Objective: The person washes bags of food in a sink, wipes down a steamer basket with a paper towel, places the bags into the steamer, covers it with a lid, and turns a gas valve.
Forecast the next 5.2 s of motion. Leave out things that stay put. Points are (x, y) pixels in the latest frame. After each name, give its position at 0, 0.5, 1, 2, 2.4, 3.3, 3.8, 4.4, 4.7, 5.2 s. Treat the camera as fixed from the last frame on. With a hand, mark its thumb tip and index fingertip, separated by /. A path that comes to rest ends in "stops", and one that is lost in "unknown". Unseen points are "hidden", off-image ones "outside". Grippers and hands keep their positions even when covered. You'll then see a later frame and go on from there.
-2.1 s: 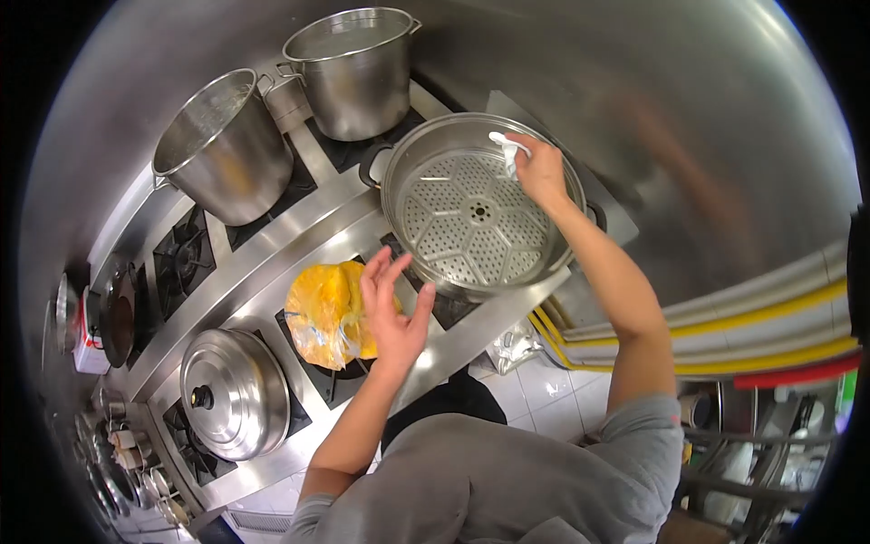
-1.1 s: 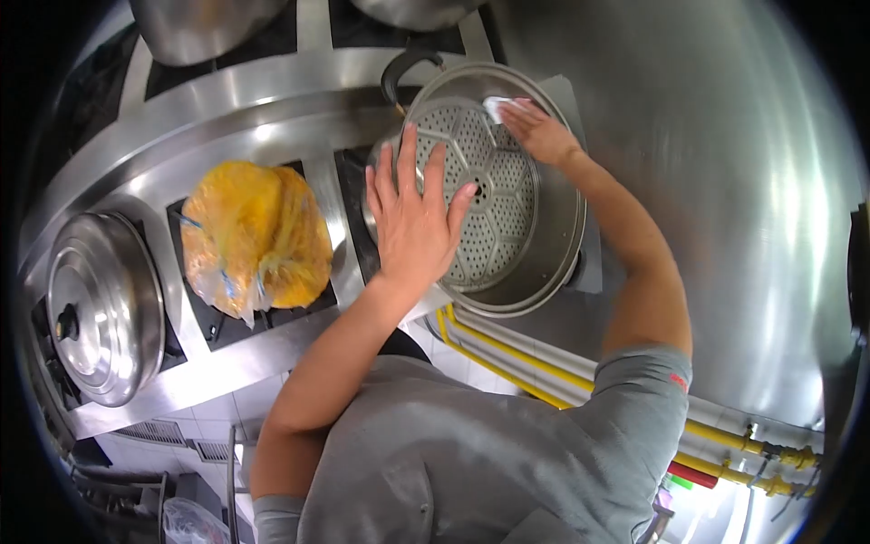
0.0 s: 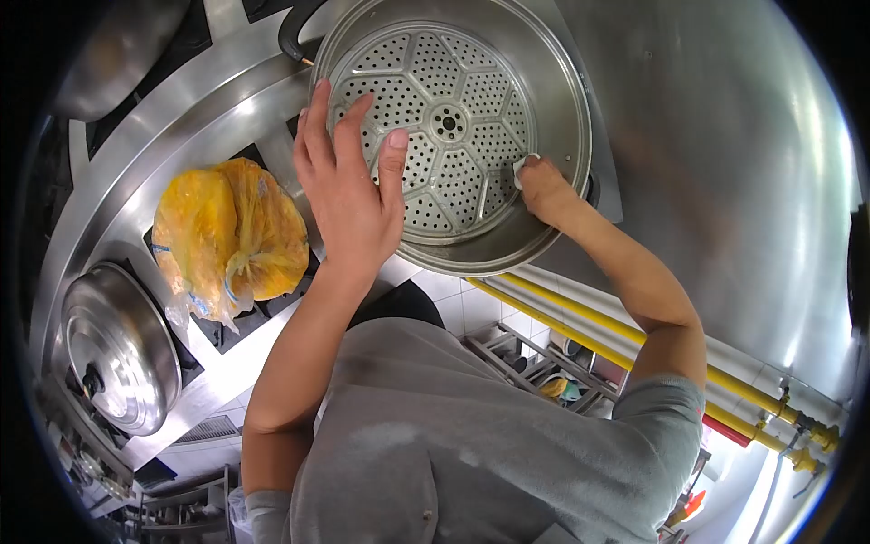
white paper towel: (522, 169) (455, 235) (424, 136) (437, 137) (397, 99) (394, 124) (393, 134) (425, 167) (440, 183) (417, 192)
left hand: (398, 135)/(368, 99) (393, 136)/(368, 102) (378, 139)/(356, 99) (432, 156)/(399, 101) (398, 113)/(372, 76) (351, 198)/(323, 152) (346, 198)/(323, 151) (345, 200)/(325, 152) (344, 203)/(323, 156) (351, 202)/(328, 154)
right hand: (527, 184)/(523, 179) (477, 235)/(462, 231) (437, 135)/(421, 133) (458, 143)/(445, 123) (393, 103)/(391, 82) (385, 211)/(379, 206) (420, 143)/(399, 136) (410, 220)/(393, 212) (460, 198)/(442, 191) (443, 207)/(430, 202)

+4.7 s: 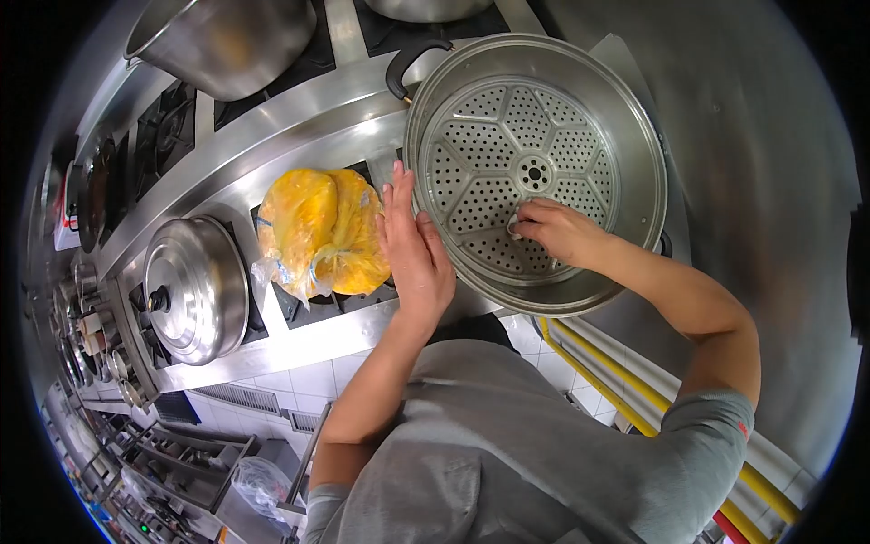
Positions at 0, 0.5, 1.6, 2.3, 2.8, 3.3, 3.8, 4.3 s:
white paper towel: (515, 226) (493, 230) (479, 158) (518, 196) (519, 249) (527, 278) (589, 126) (549, 119)
left hand: (419, 218)/(408, 177) (424, 218)/(411, 175) (422, 218)/(414, 175) (418, 220)/(411, 179) (424, 216)/(415, 175) (423, 217)/(414, 175) (349, 301)/(325, 272) (313, 418)/(292, 402)
right hand: (532, 243)/(517, 234) (514, 247)/(504, 241) (492, 155)/(480, 149) (530, 207)/(523, 197) (539, 265)/(528, 262) (532, 270)/(523, 265) (591, 124)/(585, 117) (554, 119)/(550, 111)

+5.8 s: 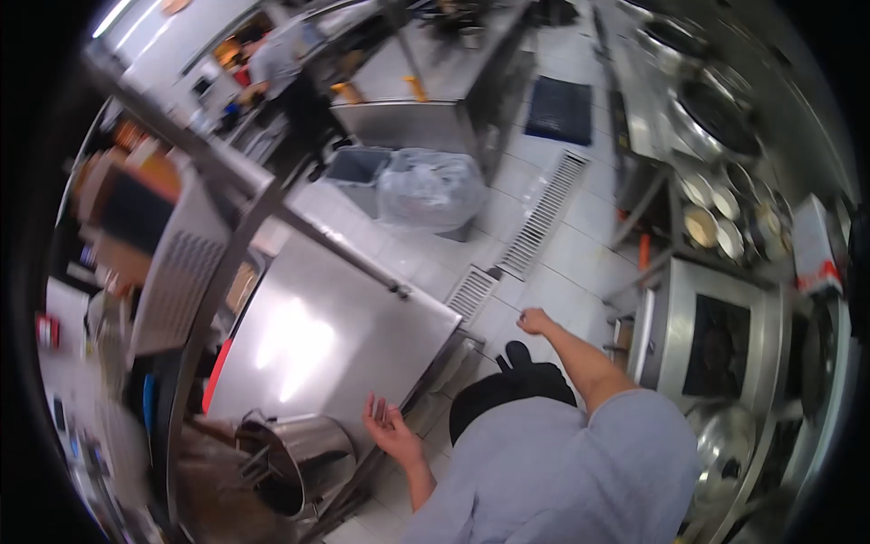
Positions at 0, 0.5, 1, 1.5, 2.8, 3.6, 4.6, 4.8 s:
domed steel lid with black knob: (718, 452) (718, 452) (718, 452) (718, 452) (718, 452) (718, 452) (711, 457) (717, 473)
left hand: (391, 406)/(370, 397) (498, 375)/(497, 350) (558, 432)/(570, 410) outside unknown
right hand: (513, 325)/(520, 319) (734, 410)/(744, 405) outside outside unknown

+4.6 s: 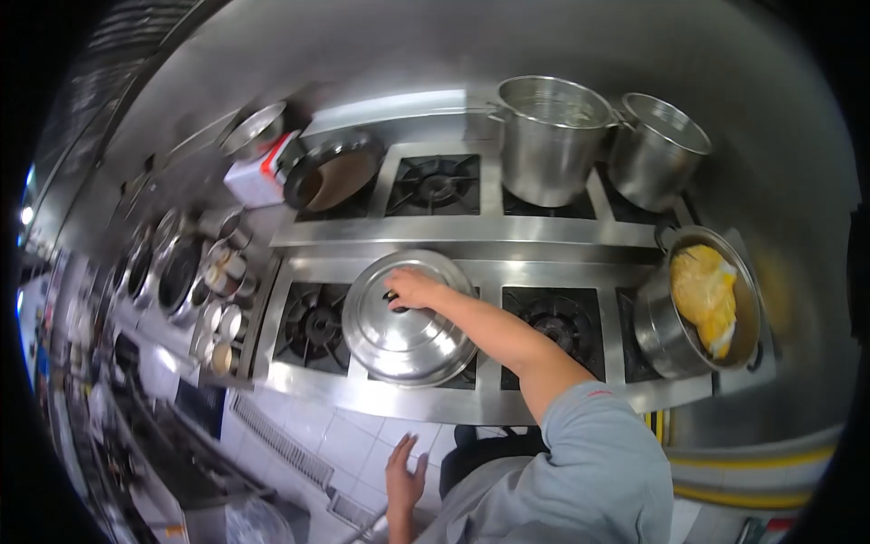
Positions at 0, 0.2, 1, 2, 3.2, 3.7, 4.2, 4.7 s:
domed steel lid with black knob: (408, 316) (411, 312) (721, 287) (728, 292) (728, 292) (728, 292) hidden hidden
left hand: (424, 455)/(414, 437) (372, 455)/(366, 444) (526, 456)/(520, 437) (600, 454)/(611, 440) unknown
right hand: (390, 307)/(391, 293) (401, 313)/(402, 297) (750, 255)/(757, 256) (774, 507)/(764, 500) unknown

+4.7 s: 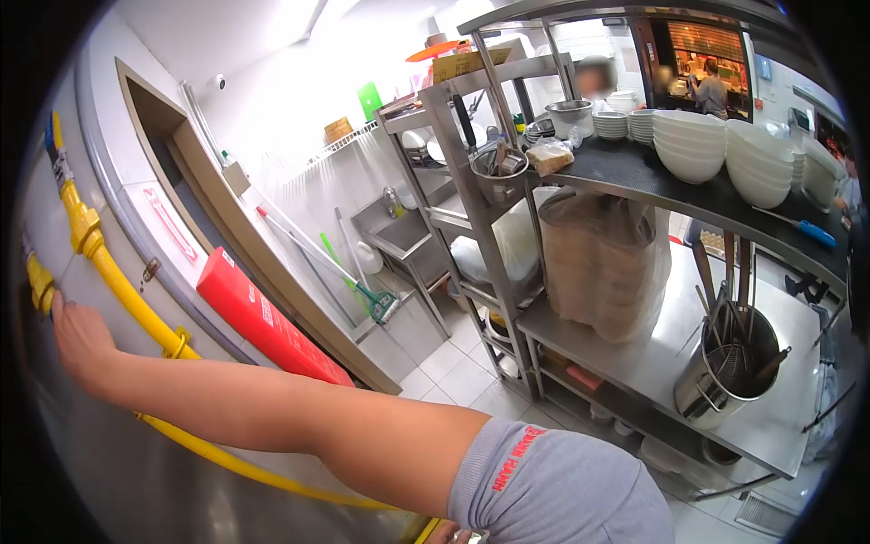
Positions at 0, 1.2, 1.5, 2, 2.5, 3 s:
right hand: (70, 341)/(64, 293) (632, 438)/(634, 433) (677, 456)/(678, 459) outside unknown

